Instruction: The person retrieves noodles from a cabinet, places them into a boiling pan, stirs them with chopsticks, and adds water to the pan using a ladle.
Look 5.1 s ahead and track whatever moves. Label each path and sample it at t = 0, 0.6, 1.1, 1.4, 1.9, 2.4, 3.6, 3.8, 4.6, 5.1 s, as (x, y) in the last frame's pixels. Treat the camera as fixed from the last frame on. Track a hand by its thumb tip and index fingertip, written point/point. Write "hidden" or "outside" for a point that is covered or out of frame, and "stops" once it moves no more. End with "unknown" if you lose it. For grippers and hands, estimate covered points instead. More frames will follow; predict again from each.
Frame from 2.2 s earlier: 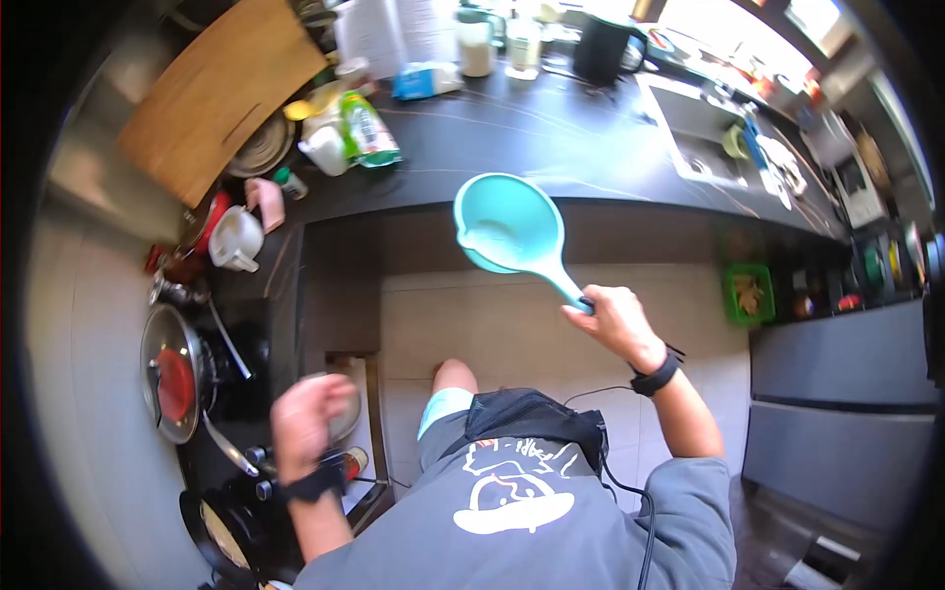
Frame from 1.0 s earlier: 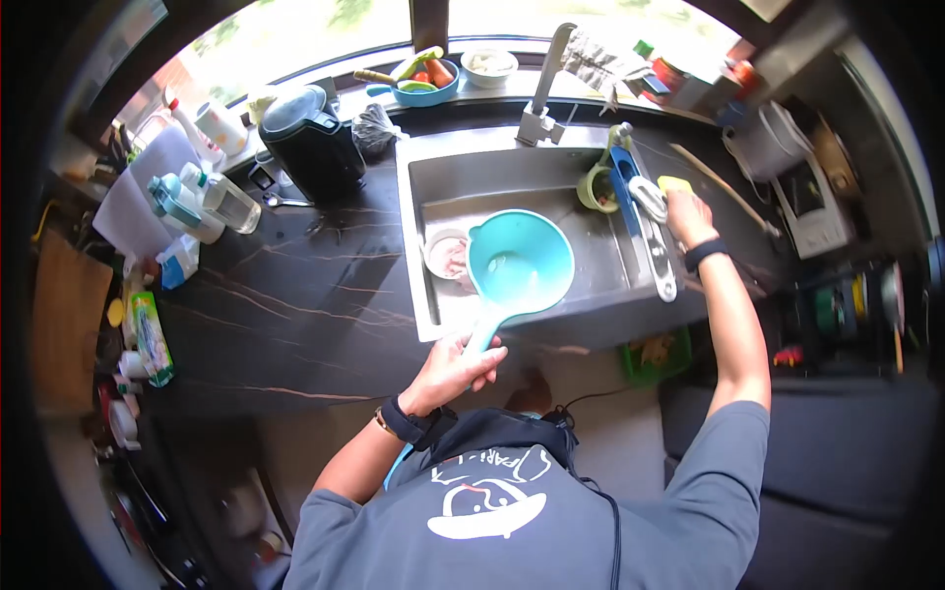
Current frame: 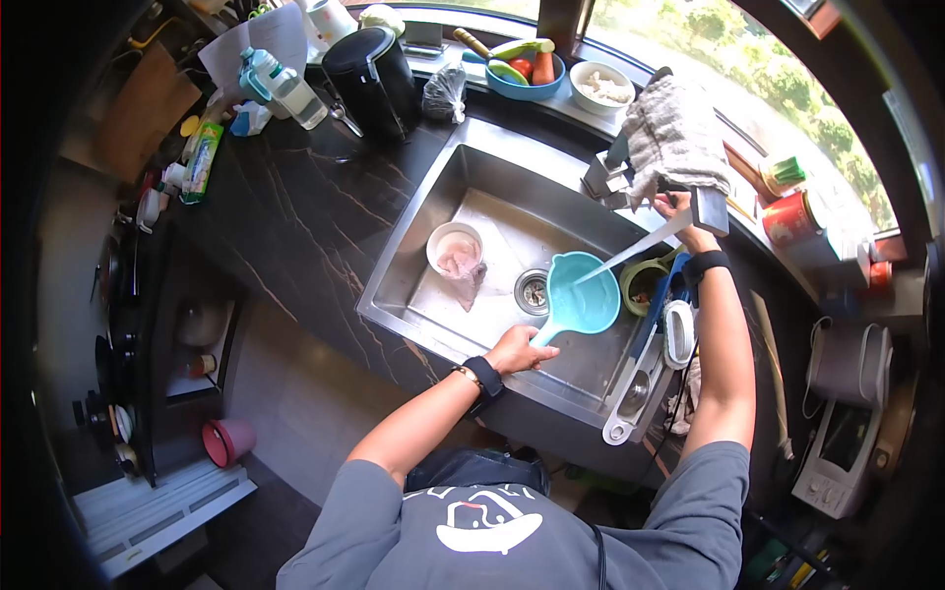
turquoise plastic ladle: (580, 296) (567, 285) (562, 278) (520, 298) (494, 304) (495, 296) (184, 452) (163, 469) (108, 470) (88, 440)
pair of black chopsticks: hidden hidden hidden hidden hidden hidden hidden hidden (125, 381) (99, 395)
metal faucet lever: (641, 201) (638, 203) (640, 205) (643, 203) (650, 201) (643, 205) (529, 265) hidden hidden hidden
left hand: (559, 350)/(547, 351) (553, 342)/(541, 341) (548, 347)/(538, 344) (539, 356)/(525, 355) (537, 348)/(525, 348) (542, 343)/(530, 342) (273, 456)/(282, 449) (227, 480)/(233, 478) (141, 491)/(143, 490) (99, 450)/(101, 451)
right hand: (661, 204)/(659, 199) (666, 201)/(668, 196) (664, 203)/(670, 198) (669, 194)/(669, 191) (668, 191)/(675, 186) (664, 202)/(670, 203) (534, 261)/(563, 275) (238, 360)/(275, 337) (111, 364)/(124, 369) (94, 388)/(100, 388)

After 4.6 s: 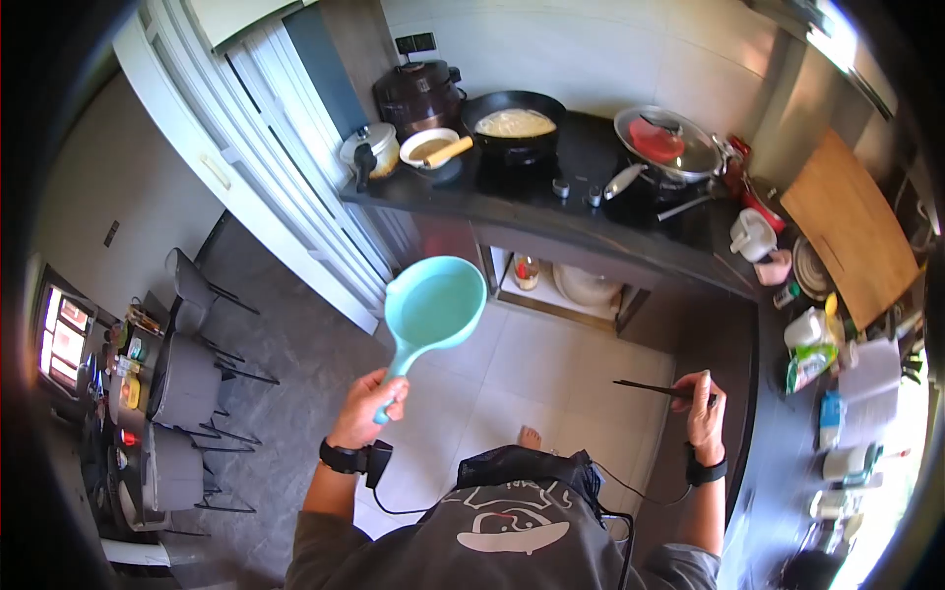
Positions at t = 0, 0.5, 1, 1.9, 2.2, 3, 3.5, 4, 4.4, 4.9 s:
turquoise plastic ladle: (433, 308) (425, 127) (454, 84) (395, 116) (384, 151) (388, 177) stops
pair of black chopsticks: (661, 389) (569, 208) (542, 137) (504, 106) (511, 108) (515, 104) (522, 108) (506, 101) (506, 96) (515, 96)
left hand: (398, 382)/(403, 386) (408, 145)/(409, 153) (445, 97)/(441, 101) (375, 142)/(379, 147) (370, 184)/(375, 189) (390, 206)/(392, 209) (367, 209)/(392, 215) (416, 364)/(415, 377) (421, 330)/(422, 337) (422, 347)/(421, 356)
right hand: (705, 373)/(681, 388) (599, 211)/(588, 216) (551, 127)/(545, 138) (509, 99)/(511, 106) (512, 100)/(514, 104) (521, 97)/(520, 101) (523, 105)/(524, 107) (506, 86)/(513, 96) (507, 81)/(513, 93) (514, 88)/(521, 96)

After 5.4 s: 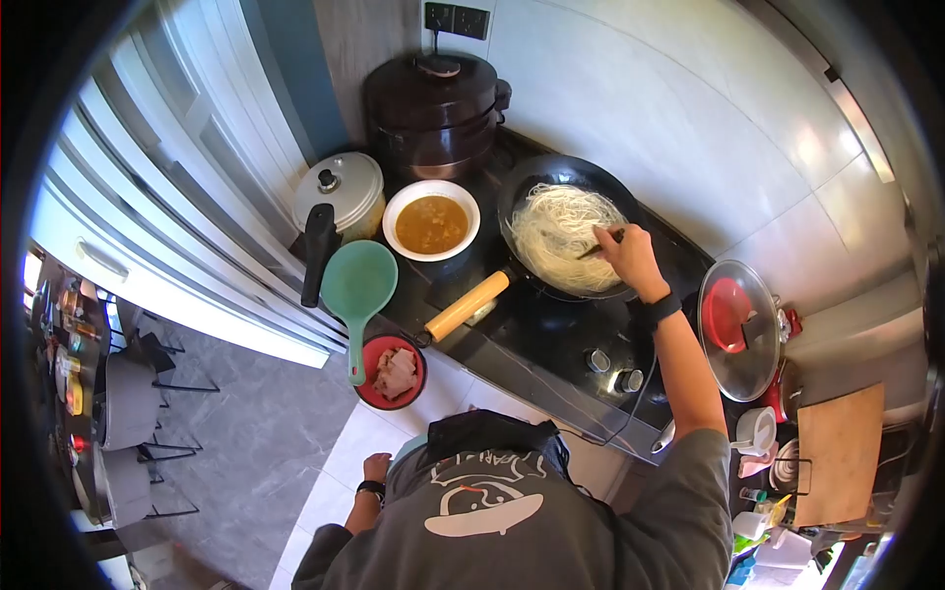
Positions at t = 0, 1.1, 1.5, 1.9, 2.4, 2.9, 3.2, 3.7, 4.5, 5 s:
pair of black chopsticks: (600, 246) (602, 226) (587, 256) (578, 256) (596, 229) (558, 253) (629, 242) (589, 230) (617, 217) (578, 235)
right hand: (596, 230)/(604, 238) (606, 197)/(615, 218) (594, 237)/(601, 247) (585, 245)/(588, 244) (608, 221)/(606, 221) (573, 245)/(573, 244) (631, 222)/(633, 223) (601, 227)/(598, 226) (623, 200)/(621, 209) (597, 223)/(596, 227)

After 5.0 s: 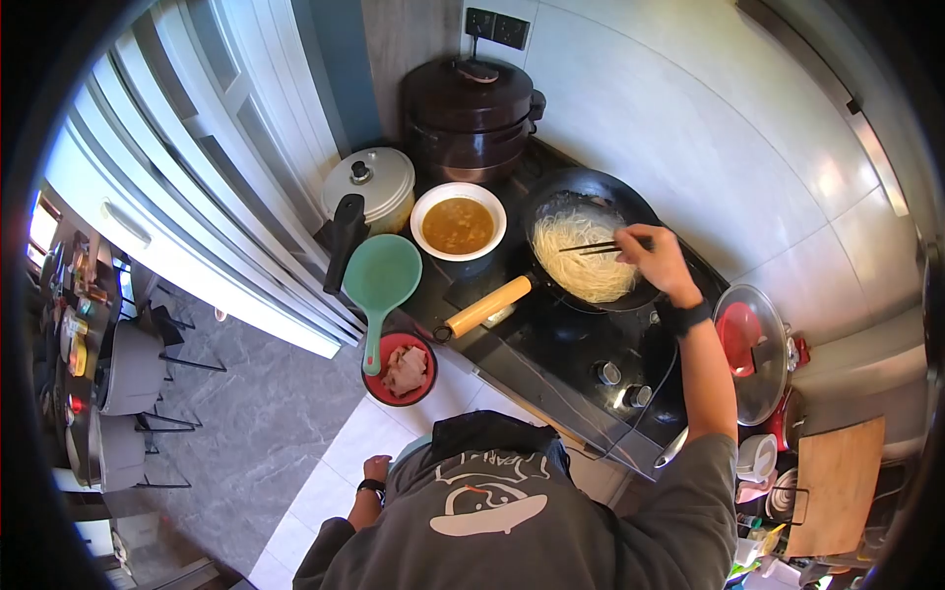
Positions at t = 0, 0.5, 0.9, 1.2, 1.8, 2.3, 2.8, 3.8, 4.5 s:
pair of black chopsticks: (602, 246) (591, 257) (643, 247) (617, 237) (600, 264) (615, 273) (592, 253) (611, 275) (590, 262)
right hand: (622, 236)/(620, 241) (606, 249)/(605, 251) (655, 228)/(654, 238) (631, 226)/(626, 234) (608, 250)/(608, 257) (623, 250)/(625, 255) (613, 237)/(610, 245) (618, 265)/(621, 270) (606, 254)/(607, 259)

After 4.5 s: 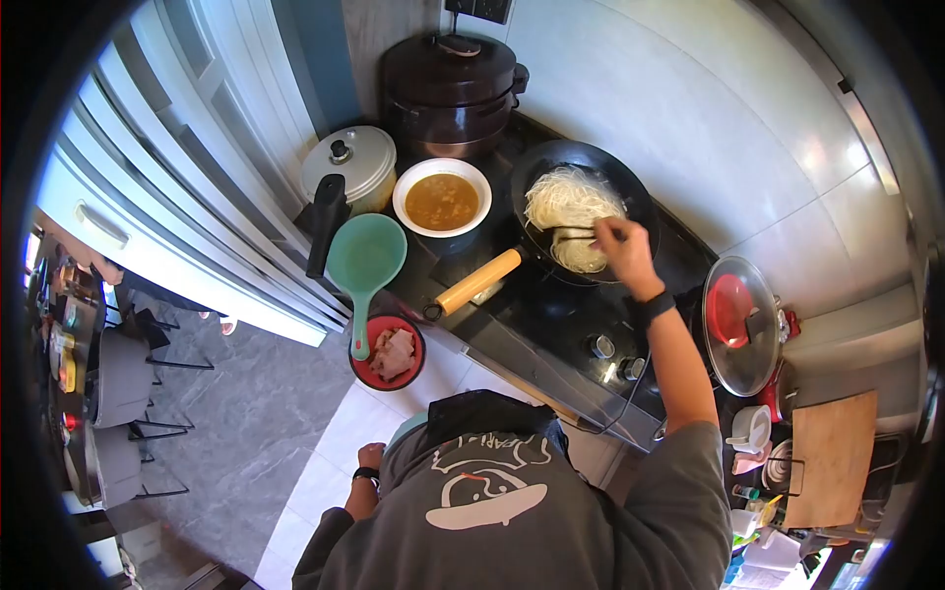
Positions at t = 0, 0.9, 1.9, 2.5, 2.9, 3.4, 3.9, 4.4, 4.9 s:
turquoise plastic ladle: (365, 260) (366, 260) (399, 220) (530, 157) (539, 158) (414, 220) (397, 260) (394, 258) (388, 249)
pair of black chopsticks: (582, 233) (616, 219) (619, 257) (640, 316) (638, 322) (635, 279) (617, 234) (605, 239) (614, 277)
left hand: (382, 450)/(384, 450) (360, 324)/(374, 325) (350, 308)/(368, 312) (499, 199)/(494, 209) (492, 193)/(508, 210) (352, 303)/(375, 307) (349, 343)/(372, 344) stops
right hand: (599, 224)/(599, 230) (627, 211)/(625, 214) (632, 258)/(627, 259) (651, 334)/(649, 324) (648, 342)/(646, 334) (641, 301)/(642, 292) (629, 236)/(625, 232) (611, 238)/(607, 236) (638, 303)/(632, 291)

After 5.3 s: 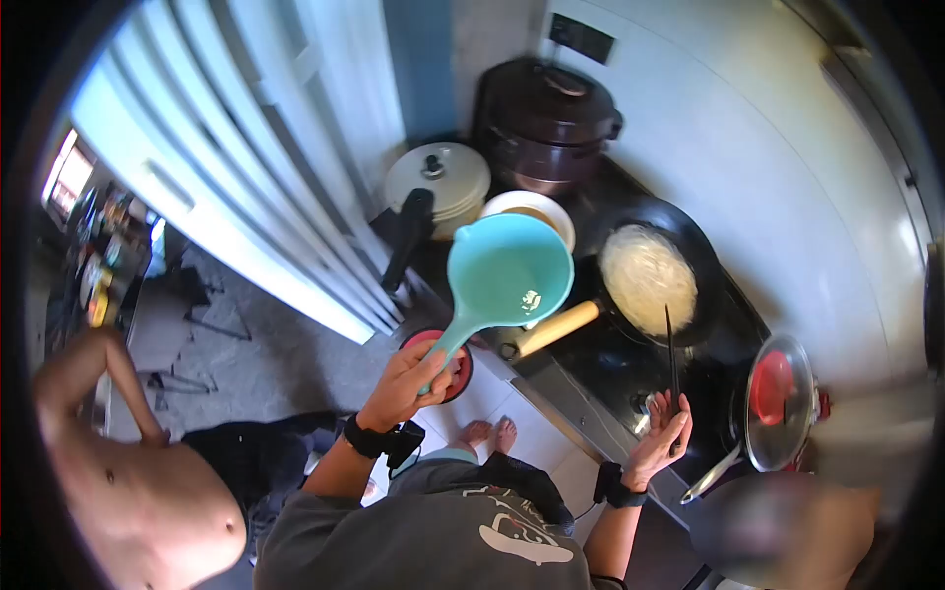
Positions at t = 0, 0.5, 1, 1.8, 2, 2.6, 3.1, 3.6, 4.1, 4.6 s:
turquoise plastic ladle: (506, 276) (617, 347) (702, 537) (729, 509) (738, 492) stops
pair of black chopsticks: (672, 375) (678, 520) outside outside outside outside outside outside outside outside
left hand: (439, 353)/(461, 357) (530, 440)/(551, 439) outside (707, 546)/(702, 545) (718, 530)/(710, 531) (532, 491)/(525, 490) (491, 581)/(486, 582) outside outside outside
right hand: (687, 412)/(682, 394) (690, 544)/(680, 523) outside outside outside outside outside outside outside outside

